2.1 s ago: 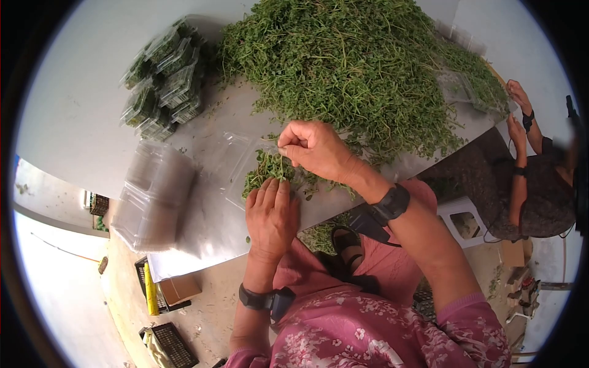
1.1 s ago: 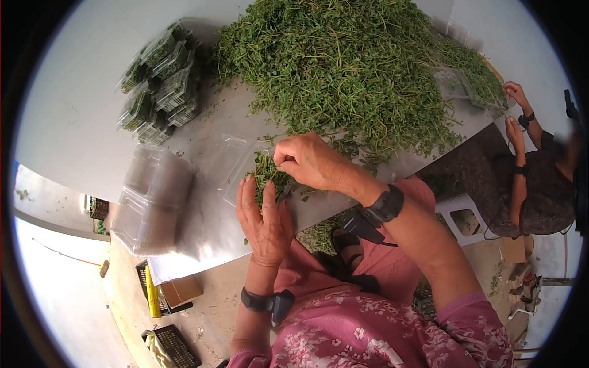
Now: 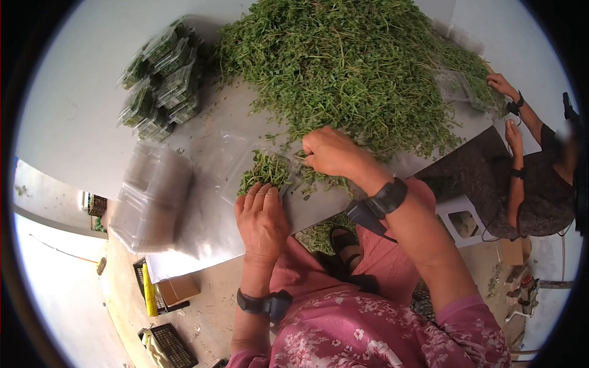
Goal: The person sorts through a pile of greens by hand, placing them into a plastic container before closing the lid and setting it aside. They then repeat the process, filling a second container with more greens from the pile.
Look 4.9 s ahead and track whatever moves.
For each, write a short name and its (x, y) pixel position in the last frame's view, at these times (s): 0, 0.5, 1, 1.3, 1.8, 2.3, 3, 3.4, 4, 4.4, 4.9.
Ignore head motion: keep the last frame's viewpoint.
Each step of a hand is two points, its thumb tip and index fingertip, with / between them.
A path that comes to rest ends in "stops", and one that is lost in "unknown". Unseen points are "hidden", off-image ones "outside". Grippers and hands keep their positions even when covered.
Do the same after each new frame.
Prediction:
sprig of greens: (301, 156) (300, 137) (276, 151) (270, 161) hidden hidden hidden hidden hidden hidden hidden
right hand: (312, 159)/(315, 155) (312, 136)/(312, 136) (286, 147)/(284, 142) (278, 157)/(275, 152) (300, 141)/(301, 142) (302, 153)/(300, 154) (307, 168)/(308, 164) stops

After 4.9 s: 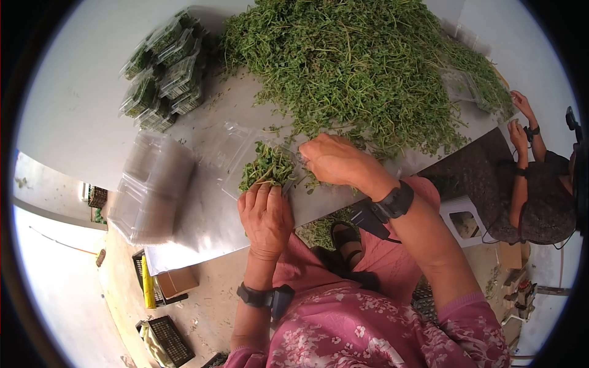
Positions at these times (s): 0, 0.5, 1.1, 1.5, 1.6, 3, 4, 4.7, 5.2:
right hand: (312, 162)/(313, 160) (310, 162)/(313, 159) (312, 162)/(313, 159) (312, 162)/(314, 160) (312, 162)/(314, 160) (311, 157)/(314, 158) (317, 119)/(318, 118) (328, 131)/(333, 131) (316, 157)/(318, 154)

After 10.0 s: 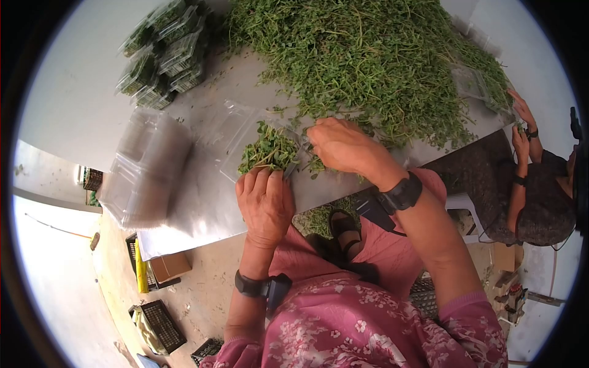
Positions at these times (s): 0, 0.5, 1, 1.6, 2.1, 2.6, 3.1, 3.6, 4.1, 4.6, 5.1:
sprig of greens: hidden hidden hidden hidden hidden hidden hidden hidden hidden (366, 111) (363, 96)
left hand: (283, 182)/(281, 171) (283, 180)/(279, 170) (283, 180)/(280, 169) (283, 180)/(280, 170) (282, 182)/(280, 170) (283, 179)/(280, 170) (282, 180)/(279, 168) (281, 183)/(274, 164) (279, 185)/(272, 166) (280, 186)/(275, 169) (272, 188)/(264, 168)
right hand: (317, 149)/(320, 144) (316, 147)/(317, 141) (317, 145)/(317, 141) (319, 142)/(318, 141) (319, 143)/(319, 142) (319, 143)/(317, 141) (338, 102)/(343, 103) (368, 99)/(375, 98) (380, 124)/(379, 120) (374, 115)/(378, 115) (362, 90)/(361, 93)

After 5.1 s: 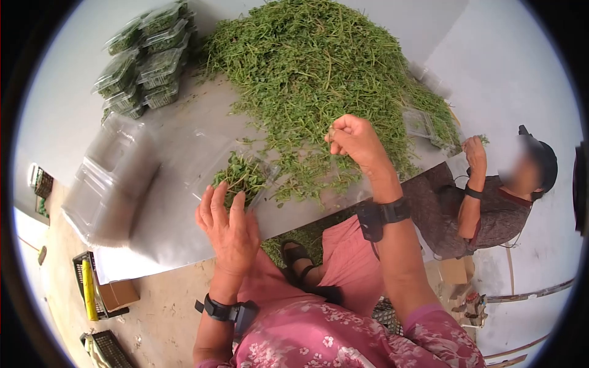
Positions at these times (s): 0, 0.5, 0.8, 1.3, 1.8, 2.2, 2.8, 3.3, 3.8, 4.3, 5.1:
sprig of greens: (330, 136) (313, 131) (271, 134) (237, 159) (257, 180) (255, 185) hidden hidden hidden hidden hidden
sprig of greens: hidden hidden hidden hidden hidden hidden hidden (345, 166) (343, 171) (271, 152) hidden
left hand: (245, 214)/(241, 195) (256, 215)/(243, 199) (256, 215)/(240, 199) (241, 213)/(215, 191) (249, 216)/(225, 188) (261, 210)/(240, 181) (263, 218)/(243, 190) (261, 228)/(253, 192) (257, 221)/(252, 194) (255, 219)/(227, 182) (266, 217)/(253, 184)
right hand: (331, 131)/(329, 133) (316, 119)/(314, 122) (273, 124)/(272, 124) (242, 157)/(246, 154) (270, 177)/(270, 172) (269, 185)/(268, 180) (271, 167)/(272, 163) (356, 174)/(357, 169) (353, 178)/(355, 174) (284, 155)/(285, 150) (305, 116)/(308, 116)

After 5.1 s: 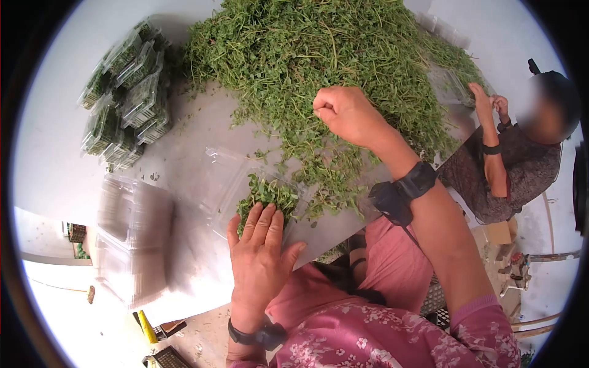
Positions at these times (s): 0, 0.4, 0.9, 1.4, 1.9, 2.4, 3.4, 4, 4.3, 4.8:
sprig of greens: hidden (323, 115) (317, 124) (266, 163) (263, 187) hidden hidden hidden hidden hidden
sprig of greens: hidden hidden hidden hidden hidden (262, 150) (262, 150) (262, 150) (258, 157) (261, 138)
left hand: (299, 245)/(277, 212) (291, 248)/(277, 217) (301, 250)/(277, 220) (288, 254)/(246, 224) (253, 243)/(235, 225) (261, 225)/(255, 207) (261, 227)/(262, 213) (296, 239)/(266, 215) (289, 241)/(267, 215) (289, 241)/(268, 214)
right hand: (319, 112)/(322, 110) (324, 121)/(323, 109) (327, 124)/(325, 119) (281, 149)/(279, 141) (272, 169)/(266, 162) (322, 123)/(321, 121) (305, 141)/(303, 142) (283, 148)/(277, 141) (268, 156)/(258, 153) (272, 132)/(271, 131)

